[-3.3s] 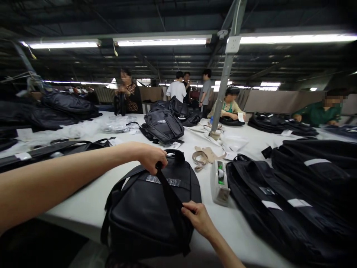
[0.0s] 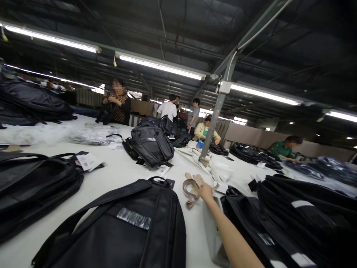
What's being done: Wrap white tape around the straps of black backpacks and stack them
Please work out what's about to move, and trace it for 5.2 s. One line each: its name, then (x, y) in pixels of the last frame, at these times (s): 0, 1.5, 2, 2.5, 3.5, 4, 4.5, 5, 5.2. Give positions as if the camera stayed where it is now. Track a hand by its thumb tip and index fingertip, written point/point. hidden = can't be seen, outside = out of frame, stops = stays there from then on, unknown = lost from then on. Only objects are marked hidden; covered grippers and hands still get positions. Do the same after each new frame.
black backpack: (126, 231) outside outside outside outside outside outside outside outside
white paper strip: hidden outside outside outside outside (176, 254) (159, 263) (144, 259) (149, 267)
right hand: (198, 186)/(198, 189) outside unknown

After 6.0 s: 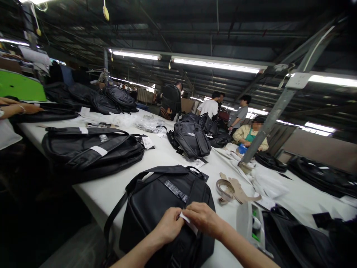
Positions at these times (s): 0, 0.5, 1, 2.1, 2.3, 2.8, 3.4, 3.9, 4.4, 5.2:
black backpack: (166, 214) (165, 211) (165, 212) (170, 197) (171, 197) (169, 198) (165, 212) (164, 214) (163, 211) (167, 217)
white paper strip: (187, 220) (186, 216) (190, 220) (196, 223) (196, 224) (196, 222) (197, 225) (194, 226) (192, 224) (228, 231)
piece of clear tape: hidden hidden hidden hidden hidden (263, 253) (261, 259) (198, 228) (194, 225) hidden
left hand: (184, 218)/(186, 224) (188, 216)/(189, 219) (191, 216)/(189, 226) (195, 222)/(196, 226) (195, 222)/(196, 226) (197, 223)/(196, 227) (195, 222)/(195, 228) (194, 223)/(193, 230) (197, 222)/(193, 228) (144, 182)/(140, 180)
right hand: (188, 216)/(183, 217) (194, 222)/(184, 218) (198, 222)/(197, 217) (263, 232)/(262, 239) (270, 244)/(266, 249) (265, 253)/(261, 261) (257, 259)/outside (202, 228)/(202, 237) (198, 227)/(201, 234) (220, 247)/(216, 243)

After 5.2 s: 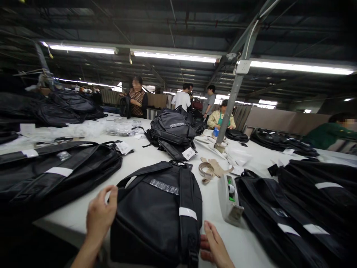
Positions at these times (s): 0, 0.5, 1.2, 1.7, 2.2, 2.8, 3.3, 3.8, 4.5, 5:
black backpack: (156, 214) (181, 222) (187, 219) (183, 210) (180, 209) (179, 203) (176, 201) (171, 196) (174, 194) (174, 193)
left hand: (125, 191)/(121, 189) (120, 212)/(125, 219) (154, 173)/(149, 178) (135, 209)/(145, 202) (124, 180)/(132, 184) (120, 156)/(126, 162) (127, 149)/(136, 157) (136, 157)/(138, 151) (153, 193)/(153, 193) (155, 191)/(158, 185)
right hand: (207, 220)/(204, 219) (221, 207)/(223, 201) (141, 197)/(139, 200) (144, 204)/(141, 209) (144, 211)/(141, 205) (145, 212)/(143, 205) (157, 187)/(148, 190) (149, 140)/(144, 141) (154, 137)/(150, 140) (156, 138)/(151, 141)

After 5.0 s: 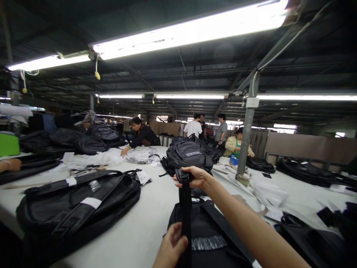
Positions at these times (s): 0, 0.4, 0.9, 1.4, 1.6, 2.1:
black backpack: (206, 240) (213, 251) (206, 258) outside outside outside
left hand: (186, 234)/(186, 226) (202, 231)/(202, 228) (200, 235)/(199, 236) (193, 250)/outside (205, 265)/outside (194, 251)/(193, 246)
right hand: (182, 170)/(178, 172) (192, 178)/(191, 185) (206, 232)/(203, 243) outside outside outside

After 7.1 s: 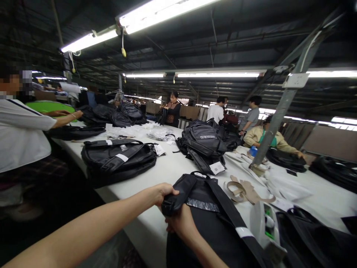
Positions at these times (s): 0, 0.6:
right hand: (167, 210)/(166, 213) (180, 199)/(178, 203)

